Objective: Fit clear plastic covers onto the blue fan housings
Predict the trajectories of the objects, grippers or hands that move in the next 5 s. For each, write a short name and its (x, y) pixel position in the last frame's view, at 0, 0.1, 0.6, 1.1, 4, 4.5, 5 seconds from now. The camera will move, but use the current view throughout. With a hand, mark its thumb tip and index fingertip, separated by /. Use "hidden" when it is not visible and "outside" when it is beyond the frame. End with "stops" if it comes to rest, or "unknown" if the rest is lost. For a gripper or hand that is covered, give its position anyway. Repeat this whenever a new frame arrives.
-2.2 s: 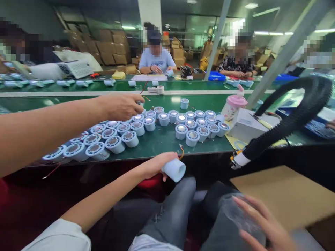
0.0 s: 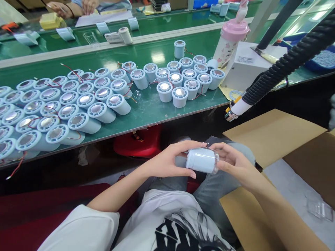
blue fan housing: (200, 160) (201, 160) (203, 162) (201, 157) (171, 43) stops
clear plastic cover: (205, 161) (205, 161) (207, 162) (204, 158) (171, 45) stops
blue fan housing: (119, 104) (119, 104) (119, 104) (119, 104) (170, 146) (188, 156) (198, 157)
left hand: (198, 181)/(207, 145) (198, 181)/(207, 146) (197, 182)/(209, 148) (200, 175)/(204, 145) (160, 119)/(178, 142) (199, 160)/(198, 152) (200, 171)/(207, 146)
right hand: (212, 161)/(209, 151) (213, 158)/(209, 151) (214, 145)/(206, 163) (218, 161)/(206, 150) unknown

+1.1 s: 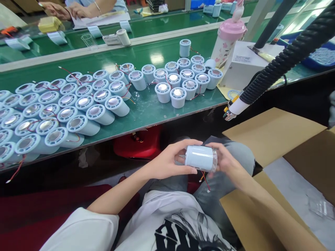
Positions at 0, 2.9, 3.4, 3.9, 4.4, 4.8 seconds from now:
blue fan housing: (199, 158) (167, 43) stops
clear plastic cover: (203, 158) (167, 46) stops
blue fan housing: (117, 106) (169, 147) (187, 156) (197, 157) stops
left hand: (199, 175)/(203, 145) (159, 119)/(177, 142) (198, 160)/(197, 153) (199, 171)/(206, 146) (197, 171)/(201, 141) (196, 175)/(203, 144)

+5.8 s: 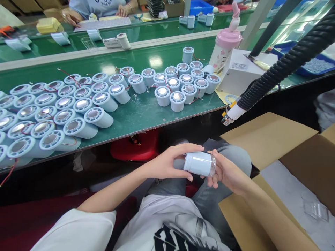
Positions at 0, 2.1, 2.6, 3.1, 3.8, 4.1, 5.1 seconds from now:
clear plastic cover: (315, 209) (315, 209) (314, 191) (313, 182) (222, 162) (220, 169) (216, 171)

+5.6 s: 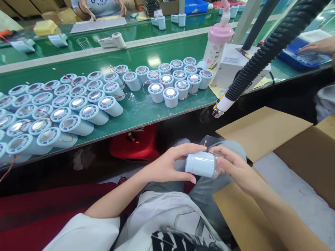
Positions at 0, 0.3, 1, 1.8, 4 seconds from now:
blue fan housing: (200, 164) (201, 165) (200, 163) (198, 166) (137, 53)
clear plastic cover: (205, 165) (205, 166) (205, 164) (200, 166) (137, 55)
blue fan housing: (110, 106) (110, 106) (110, 106) (110, 106) (139, 131)
left hand: (196, 187)/(207, 149) (196, 189)/(207, 150) (200, 183)/(204, 151) (193, 184)/(202, 147) (146, 117)/(152, 130)
right hand: (213, 157)/(209, 155) (213, 151)/(207, 160) (215, 150)/(202, 169) (209, 177)/(201, 155) (196, 160)/(185, 146)

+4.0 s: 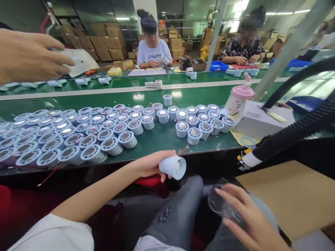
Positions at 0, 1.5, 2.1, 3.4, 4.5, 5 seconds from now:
blue fan housing: (173, 167) (215, 196) (215, 200) (214, 197) (167, 91) (172, 99)
clear plastic cover: (224, 204) (219, 200) (219, 203) (217, 199) (168, 93) (172, 100)
blue fan housing: hidden (150, 135) (150, 135) (150, 135) hidden (145, 122)
left hand: (177, 151)/(177, 163) (213, 219)/(220, 182) (210, 226)/(223, 187) (213, 213)/(217, 181) (174, 94)/(171, 91) (159, 115)/(146, 117)
right hand: (222, 213)/(211, 191) (225, 216)/(222, 195) (228, 208)/(224, 193) (226, 210)/(222, 196) unknown

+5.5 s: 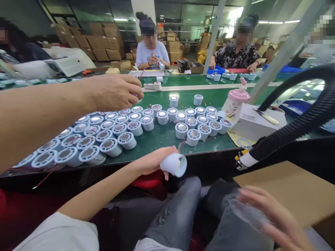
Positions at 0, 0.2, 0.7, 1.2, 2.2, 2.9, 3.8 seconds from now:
blue fan housing: (174, 165) (191, 198) (204, 194) (209, 193) (210, 201) (211, 203) (213, 204)
clear plastic cover: (246, 213) (216, 185) (216, 199) (214, 195) (214, 202) (216, 205) (216, 205)
left hand: (177, 147)/(178, 158) (206, 192)/(204, 198) (208, 218)/(214, 188) (209, 210)/(212, 179) (205, 227)/(219, 186) (206, 226)/(221, 191) (206, 220)/(216, 182)
right hand: (244, 214)/(236, 194) (215, 195)/(205, 179) (219, 193)/(223, 206) (217, 212)/(216, 193) (223, 196)/(219, 192) (221, 186)/(212, 204) (219, 216)/(213, 191)

